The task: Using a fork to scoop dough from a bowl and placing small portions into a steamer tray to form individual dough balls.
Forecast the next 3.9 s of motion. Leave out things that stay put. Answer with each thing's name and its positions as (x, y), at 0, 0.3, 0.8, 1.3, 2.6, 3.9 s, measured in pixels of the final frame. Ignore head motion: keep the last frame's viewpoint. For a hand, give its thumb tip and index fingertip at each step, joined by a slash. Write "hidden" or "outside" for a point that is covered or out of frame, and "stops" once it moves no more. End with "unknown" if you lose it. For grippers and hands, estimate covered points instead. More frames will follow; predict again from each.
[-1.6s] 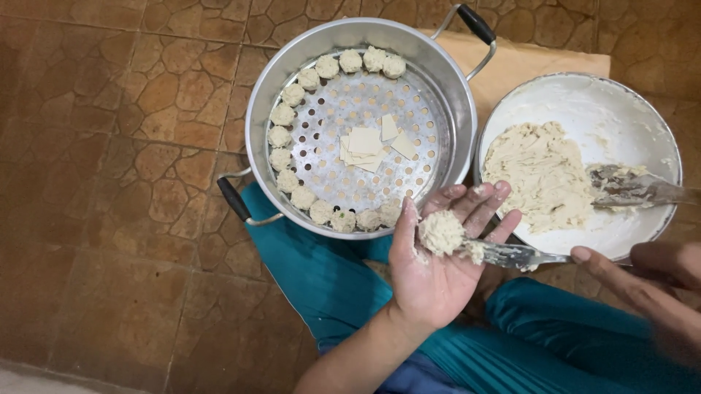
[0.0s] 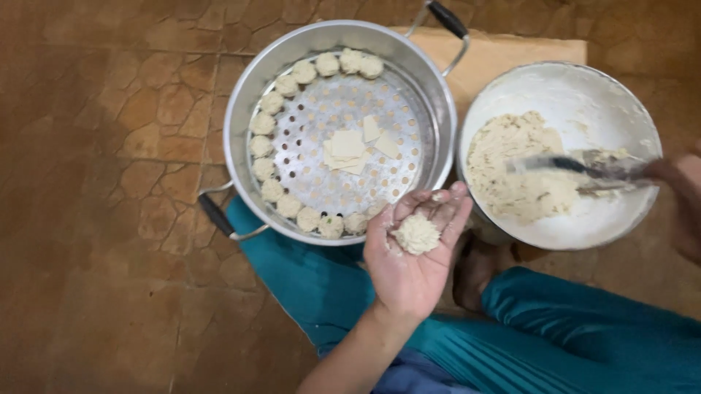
metal fork: (578, 166) (576, 178) (524, 185) (536, 189) (513, 228) (537, 249)
dough ball: (417, 234) (429, 232) (430, 229) (426, 227) (436, 243) (437, 252)
left hand: (392, 207)/(429, 199) (403, 203)/(434, 192) (407, 199)/(434, 186) (398, 198)/(430, 183) (420, 207)/(453, 200) (421, 209)/(457, 210)
right hand: (674, 205)/(640, 173) (611, 179)/(613, 175) (558, 188)/(562, 195) (558, 185)/(558, 184) (585, 235)/(535, 208) (623, 235)/(569, 228)

